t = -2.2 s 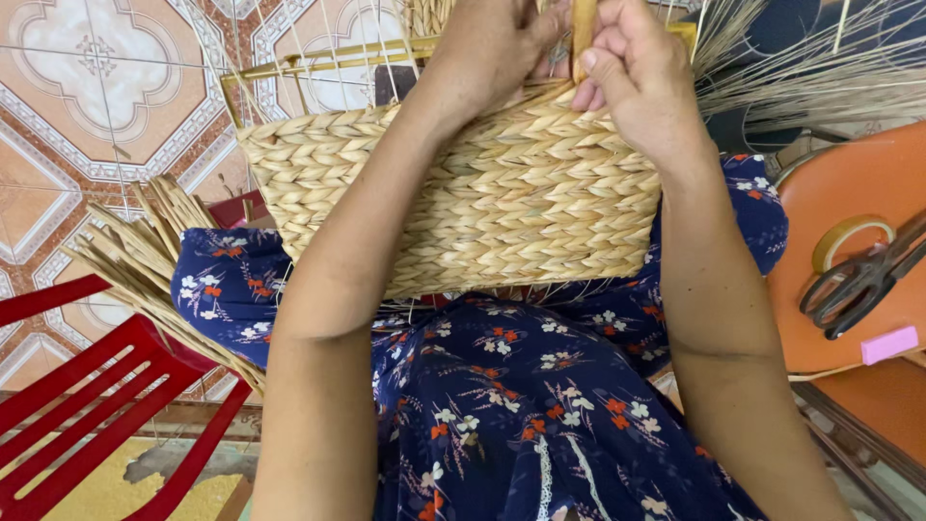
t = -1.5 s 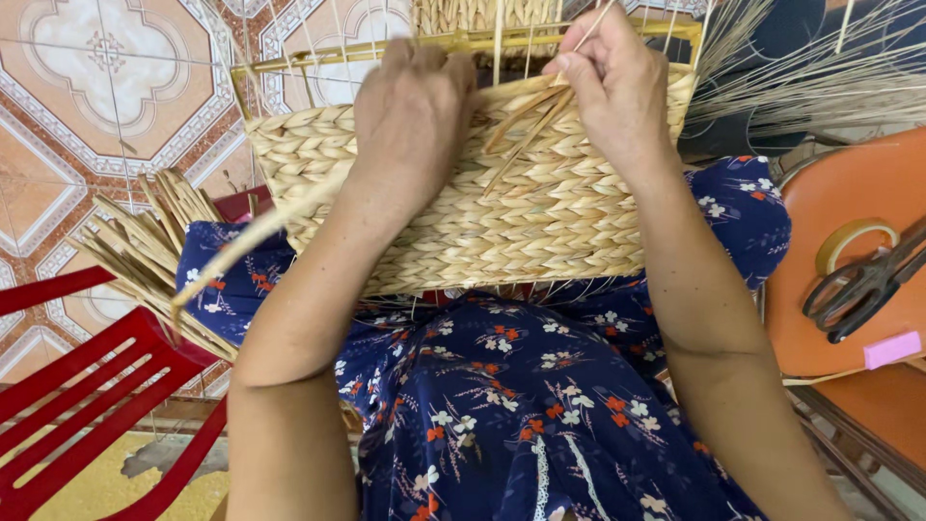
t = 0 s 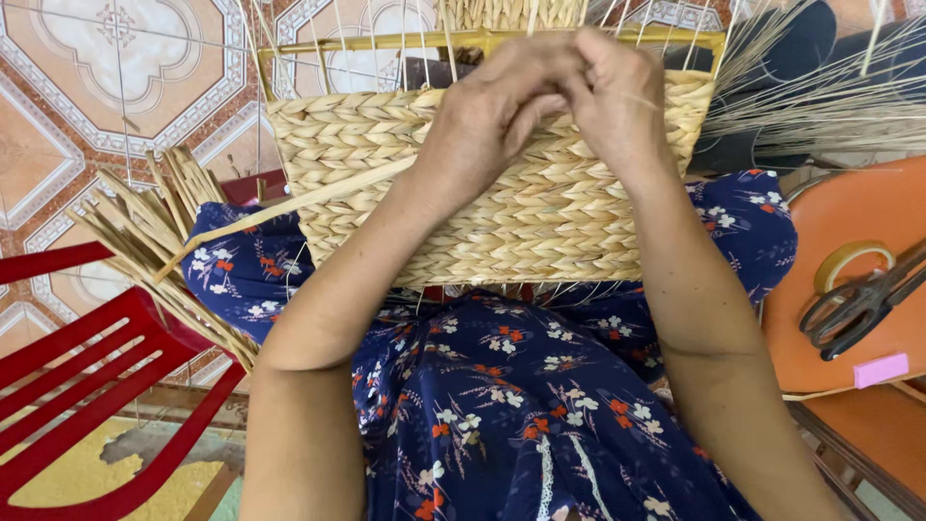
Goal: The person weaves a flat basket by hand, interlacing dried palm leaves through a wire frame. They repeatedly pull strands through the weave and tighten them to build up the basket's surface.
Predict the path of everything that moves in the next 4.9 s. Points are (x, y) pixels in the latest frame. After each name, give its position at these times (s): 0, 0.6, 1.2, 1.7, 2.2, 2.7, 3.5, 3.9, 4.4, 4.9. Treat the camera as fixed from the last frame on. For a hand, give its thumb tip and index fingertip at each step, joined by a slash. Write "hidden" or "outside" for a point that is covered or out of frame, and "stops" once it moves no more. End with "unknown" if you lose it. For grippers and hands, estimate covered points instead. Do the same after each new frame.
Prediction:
woven basket on yellow wire frame: (485, 174) (481, 178) (493, 175) (502, 165) (499, 167) (498, 167) (511, 171) stops
dried palm leaf strand: (354, 182) (318, 200) (369, 180) (377, 168) (372, 174) (377, 170) (364, 189) (366, 191) (363, 202) (359, 192)
long dried palm leaf strand: hidden hidden hidden hidden hidden hidden (339, 135) (333, 153) (350, 172) (346, 168)
left hand: (565, 96)/(569, 83) (465, 98)/(474, 80) (72, 208)/(73, 208) (138, 208)/(127, 215) (129, 202)/(135, 201) (242, 159)/(248, 124) (570, 88)/(574, 66) (569, 87)/(564, 76) (562, 87)/(554, 74) (541, 136)/(563, 68)
right hand: (563, 60)/(562, 66) (555, 61)/(558, 39) (666, 87)/(664, 76) (674, 91)/(671, 85) (680, 89)/(678, 84) (632, 96)/(625, 83) (624, 68)/(625, 38) (612, 84)/(617, 83) (592, 103)/(602, 109) (593, 49)/(590, 52)

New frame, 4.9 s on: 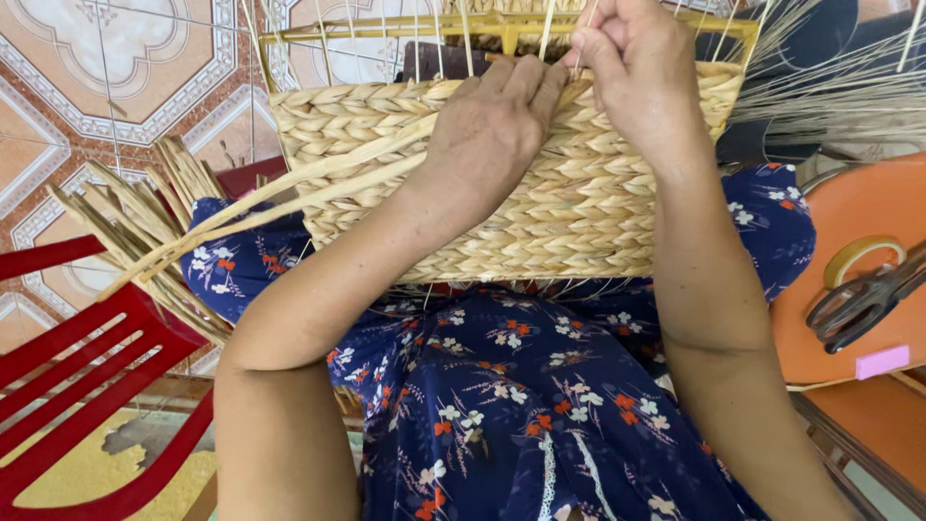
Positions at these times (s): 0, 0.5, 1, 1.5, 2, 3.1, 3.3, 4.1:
dried palm leaf strand: (347, 188) (267, 198) (315, 195) (298, 259) (331, 174) (432, 163) (447, 153) (495, 103)
long dried palm leaf strand: (333, 164) (238, 24) (570, 20) (296, 45) (264, 94) (470, 10) (491, 10) outside
left hand: (535, 128)/(558, 57) (498, 51)/(474, 27) (543, 23)/(535, 42) (467, 74)/(457, 42) (480, 88)/(493, 74) (465, 31)/(457, 25) (479, 18)/outside (487, 48)/(480, 48)
right hand: (588, 37)/(585, 40) (536, 72)/(541, 58) (570, 49)/(571, 33) (549, 71)/(539, 58) (578, 22)/(573, 17) (529, 74)/(516, 45) (532, 89)/(516, 52) (543, 24)/outside

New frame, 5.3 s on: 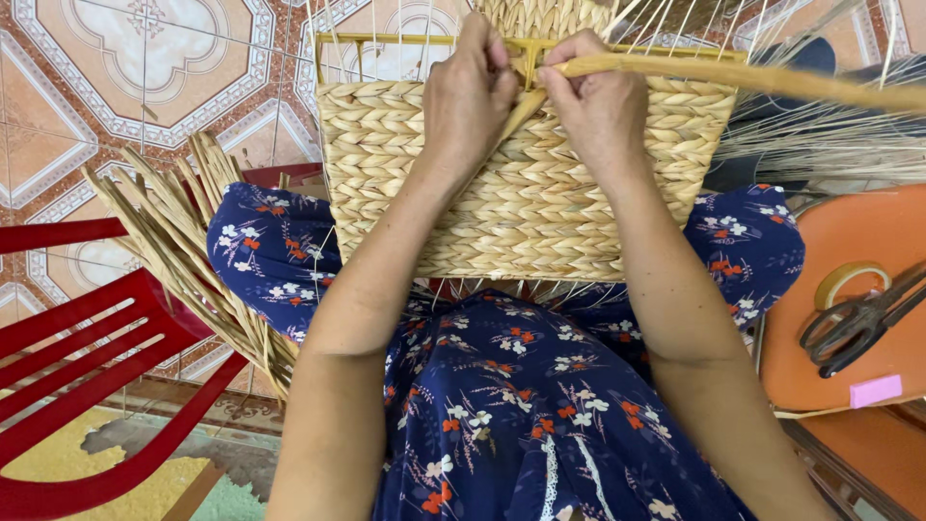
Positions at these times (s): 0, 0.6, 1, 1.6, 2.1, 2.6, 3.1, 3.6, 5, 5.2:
dried palm leaf strand: (514, 123) (469, 198) (469, 198) (469, 198) (469, 198) (469, 198) (469, 198) (469, 198) (545, 107) (495, 96)
long dried palm leaf strand: (723, 72) (712, 27) (710, 29) (679, 67) (565, 57) (349, 131) (334, 133) (337, 143) (345, 147) (260, 203)
left hand: (493, 71)/(497, 64) (486, 80)/(474, 66) (499, 69)/(483, 75) (477, 96)/(473, 90) (410, 114)/(420, 124) (244, 125)/(255, 97) (354, 124)/(359, 110) (350, 134)/(334, 107) (509, 149)/(529, 73) (482, 118)/(500, 78)
right hand: (552, 65)/(559, 64) (570, 55)/(572, 54) (571, 50)/(583, 52) (591, 43)/(601, 39) (676, 46)/(679, 19) (635, 45)/(630, 25) (589, 29)/(609, 43) (663, 32)/(657, 34) (582, 52)/(567, 40) (559, 84)/(546, 57)

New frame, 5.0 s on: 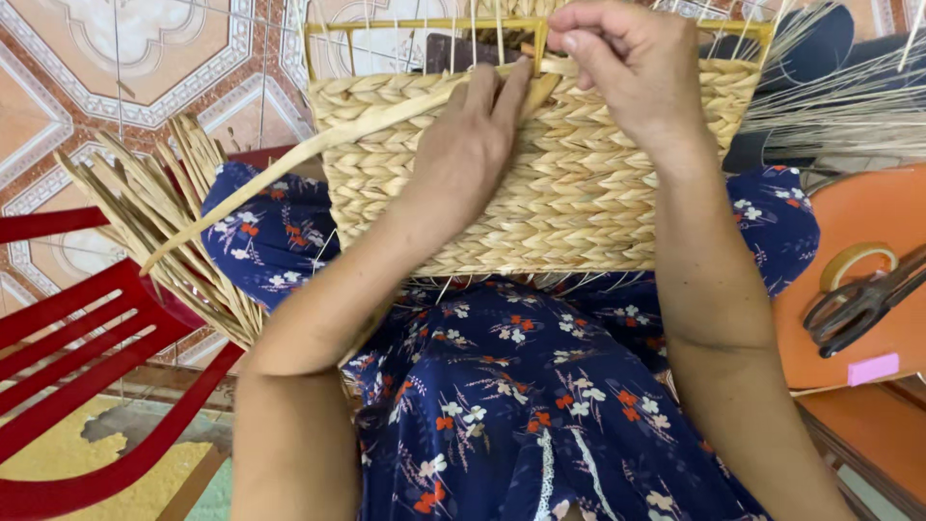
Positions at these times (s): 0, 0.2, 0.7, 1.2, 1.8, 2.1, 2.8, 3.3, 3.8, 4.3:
dried palm leaf strand: (535, 95) (483, 84) (459, 9) (486, 10) (314, 111) (211, 146) (264, 124) (264, 196) (262, 203) (213, 110)
long dried palm leaf strand: (326, 139) (238, 199) (296, 166) (314, 211) (232, 284) (221, 93) (503, 18) (263, 84) (280, 99) (214, 151)
left hand: (498, 140)/(518, 59) (470, 107)/(488, 64) (481, 60)/(481, 50) (516, 53)/(517, 49) (457, 124)/(473, 50) (441, 82)/(428, 56) outside (421, 69)/outside (423, 122)/(416, 49) (388, 70)/(384, 54)
right hand: (574, 36)/(559, 23) (550, 71)/(536, 42) (510, 50)/(513, 57) (520, 36)/(506, 38) (528, 32)/(527, 22) (484, 58)/(482, 51) (511, 27)/(502, 21) (484, 50)/(474, 46) (487, 39)/(488, 31) (454, 77)/(452, 57)

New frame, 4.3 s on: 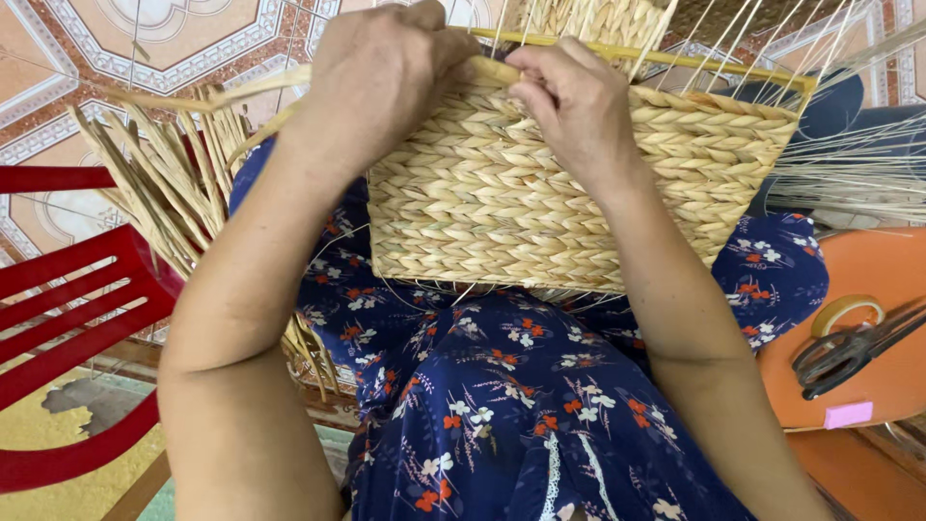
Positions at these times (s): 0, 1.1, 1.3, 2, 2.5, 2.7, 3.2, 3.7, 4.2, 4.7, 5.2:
dried palm leaf strand: (275, 82) (475, 21) (511, 24) (314, 31) (331, 94) (299, 105) (288, 47) (298, 159) (238, 236) (261, 85) (464, 9)
long dried palm leaf strand: (275, 123) (448, 75) (307, 98) (312, 160) (311, 147) (272, 147) (494, 13) (673, 151) (283, 126) (245, 159) (254, 82)
left hand: (458, 68)/(456, 53) outside (510, 67)/(483, 66) (489, 71)/(472, 11) (474, 91)/(490, 55) (455, 89)/(476, 47) (495, 32)/(473, 34) (489, 16)/(507, 36) (416, 75)/(398, 62) (415, 80)/(431, 46) (465, 41)/(447, 38)
right hand: (512, 85)/(515, 65) (525, 62)/(533, 56) (537, 54)/(541, 49) (528, 64)/(517, 66) (548, 40)/(546, 27) (557, 27)/(547, 27) (515, 48)/(516, 46) (519, 41)/(511, 34) (508, 44)/(509, 38) (509, 37)/(503, 32) (496, 45)/(500, 43)

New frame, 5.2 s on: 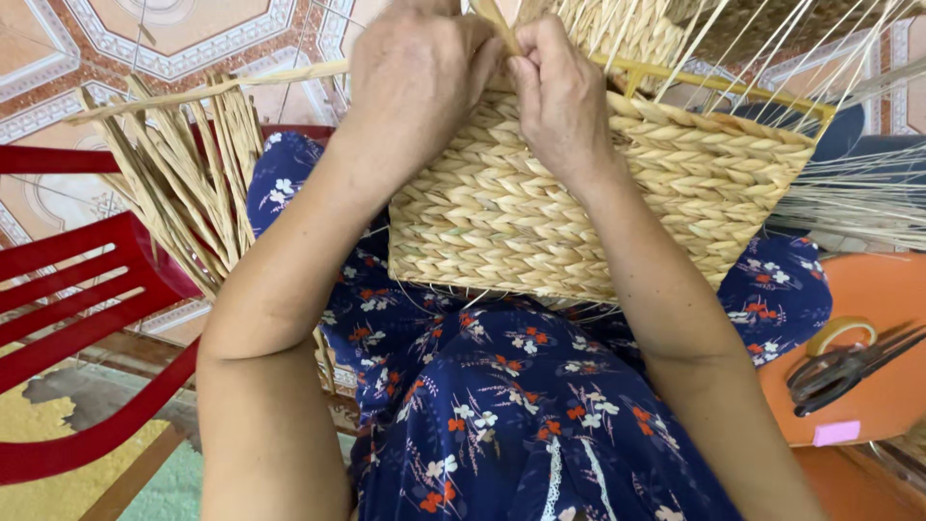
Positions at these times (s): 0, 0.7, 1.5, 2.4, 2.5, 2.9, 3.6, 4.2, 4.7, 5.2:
dried palm leaf strand: (492, 17) (370, 16) (277, 85) (306, 91) (309, 86) (390, 102) (207, 106) (474, 18) (312, 22) (246, 61)
long dried palm leaf strand: (282, 77) (483, 97) (208, 197) (503, 23) (494, 18) (248, 65) (233, 79) (283, 34) (226, 95) (212, 206)
left hand: (492, 48)/(475, 45) (478, 76)/(467, 10) (434, 81)/(433, 61) (479, 51)/(464, 53) (477, 55)/(462, 55) (381, 57)/(365, 71) (408, 81)/(398, 48) (446, 35)/(427, 41) (404, 65)/(384, 29) (389, 76)/(371, 74)
right hand: (519, 54)/(523, 52) (505, 65)/(489, 59) (491, 63)/(489, 44) (502, 43)/(501, 32) (498, 43)/(498, 34) (481, 52)/(481, 46) (456, 72)/(452, 52) (478, 38)/(472, 25) (444, 48)/(443, 53) (449, 44)/(447, 44)

